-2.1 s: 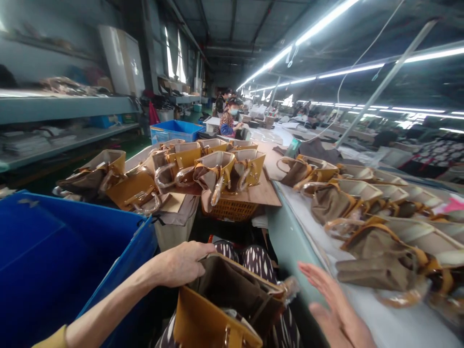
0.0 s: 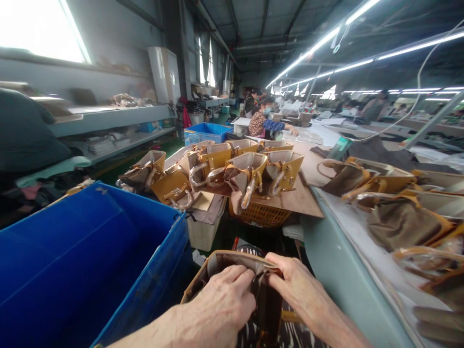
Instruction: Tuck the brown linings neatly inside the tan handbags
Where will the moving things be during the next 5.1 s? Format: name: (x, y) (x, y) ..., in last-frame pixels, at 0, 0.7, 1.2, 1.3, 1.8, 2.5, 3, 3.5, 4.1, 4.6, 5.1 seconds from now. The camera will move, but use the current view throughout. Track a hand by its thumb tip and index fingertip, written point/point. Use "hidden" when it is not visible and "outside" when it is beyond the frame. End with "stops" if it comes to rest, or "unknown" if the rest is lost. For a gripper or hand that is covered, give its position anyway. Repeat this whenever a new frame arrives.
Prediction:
tan handbag with brown lining: (243, 298) (243, 294) (247, 294) (249, 293) (248, 291) (252, 291) (246, 290) (246, 292) (248, 292) (255, 291) (255, 313)
left hand: (242, 317)/(256, 313) (222, 268)/(222, 277) (229, 259)/(225, 264) (231, 260)/(227, 264) (231, 254)/(229, 259) (234, 258)/(232, 265) (231, 257)/(231, 263) (233, 257)/(233, 265) (234, 259)/(234, 266) (222, 288)/(234, 246) (221, 259)/(242, 266)
right hand: (272, 276)/(271, 283) (261, 274)/(259, 282) (273, 268)/(276, 284) (274, 266)/(277, 283) (271, 261)/(274, 272) (271, 264)/(270, 274) (262, 260)/(263, 263) (262, 264)/(261, 267) (254, 258)/(256, 266) (259, 253)/(262, 262) (277, 280)/(280, 289)

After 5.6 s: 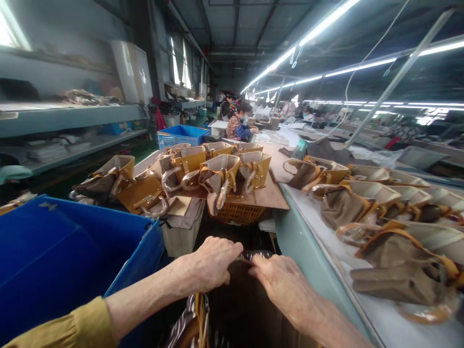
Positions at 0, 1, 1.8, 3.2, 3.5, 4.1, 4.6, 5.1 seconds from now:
tan handbag with brown lining: (243, 309) (237, 305) (253, 309) (253, 311) (252, 308) (247, 304) (237, 301) (235, 305)
left hand: (228, 281)/(236, 262) (220, 264)/(229, 265) (235, 271)/(237, 275) (230, 258)/(229, 262) (231, 257)/(230, 263) (230, 262)/(229, 258) (215, 268)/(221, 269) (218, 266)/(222, 273)
right hand: (253, 268)/(253, 273) (258, 271)/(253, 264) (268, 269)/(255, 265) (251, 268)/(250, 266) (249, 261)/(247, 264) (243, 258)/(238, 265) (239, 264)/(241, 269) (229, 259)/(227, 267)

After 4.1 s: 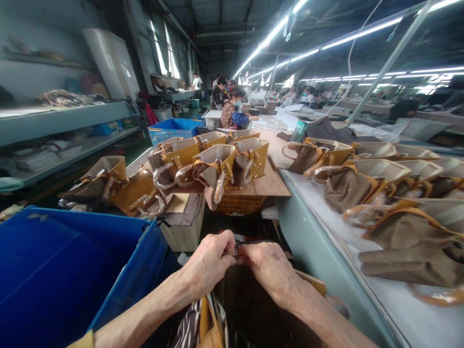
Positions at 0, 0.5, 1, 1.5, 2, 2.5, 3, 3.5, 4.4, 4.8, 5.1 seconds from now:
tan handbag with brown lining: (250, 307) (239, 306) (237, 310) (236, 311) (235, 304) (246, 294) (252, 319) (259, 317) (256, 316) stops
left hand: (229, 262)/(228, 258) (212, 273)/(220, 272) (215, 270)/(221, 276) (215, 263)/(220, 258) (203, 256)/(209, 242) (207, 275)/(211, 228) (232, 277)/(242, 280) (238, 269)/(242, 280) (238, 269)/(242, 278) (235, 272)/(242, 271) (229, 273)/(239, 267)
right hand: (243, 256)/(239, 264) (240, 263)/(242, 268) (229, 259)/(227, 267) (225, 257)/(222, 266) (221, 253)/(221, 260) (259, 247)/(261, 256) (272, 279)/(276, 295) (272, 279)/(276, 290) (262, 272)/(261, 279) (258, 272)/(259, 280) (248, 273)/(247, 285)

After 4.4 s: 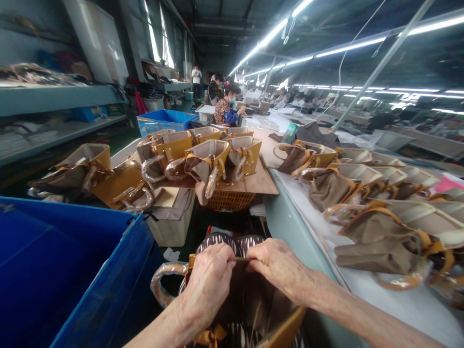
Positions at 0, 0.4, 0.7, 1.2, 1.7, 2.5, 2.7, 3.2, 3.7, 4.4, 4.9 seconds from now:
tan handbag with brown lining: (243, 304) (243, 306) (241, 306) (232, 303) (228, 307) (241, 310) (242, 309) (245, 310) (247, 309) (239, 303) (237, 305)
left hand: (227, 261)/(230, 270) (224, 264)/(231, 263) (219, 265)/(229, 259) (200, 274)/(210, 271) (201, 273)/(212, 270) (218, 283)/(227, 277) (218, 291)/(228, 283) (223, 275)/(227, 281) (221, 261)/(228, 271) (213, 265)/(219, 268) (215, 272)/(221, 273)
right hand: (250, 264)/(249, 271) (246, 263)/(247, 271) (237, 265)/(235, 276) (240, 264)/(246, 278) (223, 268)/(223, 279) (242, 267)/(234, 274) (242, 265)/(234, 273) (241, 265)/(236, 274) (235, 264)/(234, 276) (232, 264)/(234, 277) (228, 265)/(225, 276)

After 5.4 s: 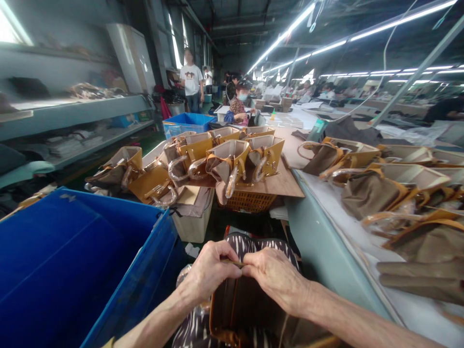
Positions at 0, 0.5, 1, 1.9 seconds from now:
tan handbag with brown lining: (260, 311) (257, 311) (258, 317) (259, 330)
left hand: (237, 273)/(238, 270) (231, 279)/(232, 274) (229, 279)/(233, 279) (229, 291)/(233, 296)
right hand: (247, 268)/(251, 284) (241, 267)/(246, 285) (237, 273)/(245, 289) (239, 285)/(243, 305)

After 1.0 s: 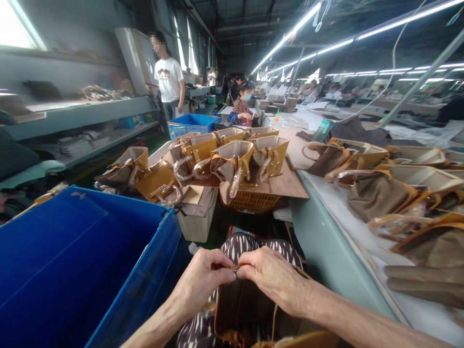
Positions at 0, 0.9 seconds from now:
tan handbag with brown lining: (262, 314) (263, 327)
left hand: (234, 276)/(237, 277) (234, 288)/(238, 293)
right hand: (242, 271)/(249, 286) (244, 283)/(247, 302)

